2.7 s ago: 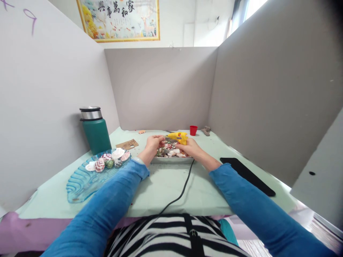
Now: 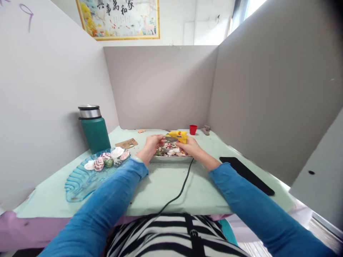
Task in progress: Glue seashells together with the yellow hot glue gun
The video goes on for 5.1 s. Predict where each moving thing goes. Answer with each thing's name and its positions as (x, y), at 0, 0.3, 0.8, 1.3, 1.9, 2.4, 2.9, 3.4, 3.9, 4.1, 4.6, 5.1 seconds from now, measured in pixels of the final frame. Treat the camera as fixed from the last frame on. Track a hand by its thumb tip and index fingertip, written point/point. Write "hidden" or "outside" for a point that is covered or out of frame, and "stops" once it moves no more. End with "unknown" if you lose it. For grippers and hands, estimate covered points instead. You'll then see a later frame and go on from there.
yellow hot glue gun: (180, 135) (179, 135) (179, 136) (177, 141) (168, 152) stops
small patterned seashell: (163, 138) (163, 138) (163, 138) (162, 137) (162, 137) (161, 136) (161, 137) (166, 137) (168, 137) (169, 137) (171, 137) (175, 138)
left hand: (164, 137)/(163, 136) (164, 137)/(163, 136) (165, 136)/(163, 135) (164, 136)/(162, 135) (165, 134)/(162, 134) (164, 134)/(162, 134) (163, 135)/(161, 134) (169, 136)/(166, 136) (171, 137)/(169, 135) (171, 136)/(169, 135) (173, 136)/(171, 135) (176, 138)/(175, 137)
right hand: (175, 144)/(177, 146) (175, 144)/(177, 146) (175, 144)/(177, 147) (173, 148)/(175, 149) (176, 146)/(176, 147) (169, 152)/(170, 153) (167, 152)/(167, 152) (175, 143)/(175, 139) (177, 137)/(176, 137) stops

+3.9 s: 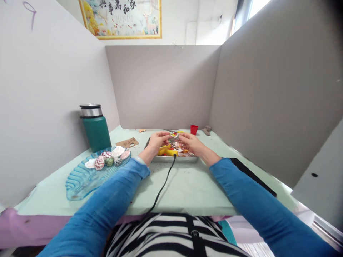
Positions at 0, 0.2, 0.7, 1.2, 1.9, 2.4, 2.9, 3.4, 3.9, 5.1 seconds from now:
small patterned seashell: (169, 136) (170, 136) (172, 137) (176, 138) (178, 138) (177, 138) stops
left hand: (172, 137)/(169, 135) (172, 136)/(170, 135) (174, 135)/(172, 135) (177, 138)/(176, 137) (178, 140)/(178, 139) (176, 136)/(175, 136) (176, 139)/(174, 139) (176, 139)/(174, 139) (177, 139)/(173, 141) (175, 141)/(173, 142)

